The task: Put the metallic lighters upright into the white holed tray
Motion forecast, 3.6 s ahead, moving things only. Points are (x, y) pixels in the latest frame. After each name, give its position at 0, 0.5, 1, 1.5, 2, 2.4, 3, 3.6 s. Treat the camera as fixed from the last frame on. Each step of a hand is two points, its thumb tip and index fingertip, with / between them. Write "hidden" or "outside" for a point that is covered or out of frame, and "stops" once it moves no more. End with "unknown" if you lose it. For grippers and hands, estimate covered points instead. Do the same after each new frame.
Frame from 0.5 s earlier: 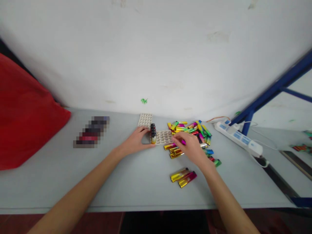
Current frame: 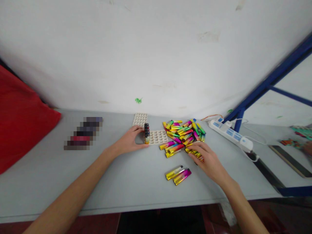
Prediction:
red and gold metallic lighter: hidden (176, 141) (167, 128) (167, 131) (163, 131) (157, 130) (152, 130) (153, 130)
right hand: (189, 153)/(185, 149) (180, 143)/(178, 144) (168, 116)/(167, 123) (166, 118)/(166, 135) (163, 120)/(161, 134) (155, 126)/(156, 126) (156, 132)/(152, 127) (183, 133)/(178, 131)

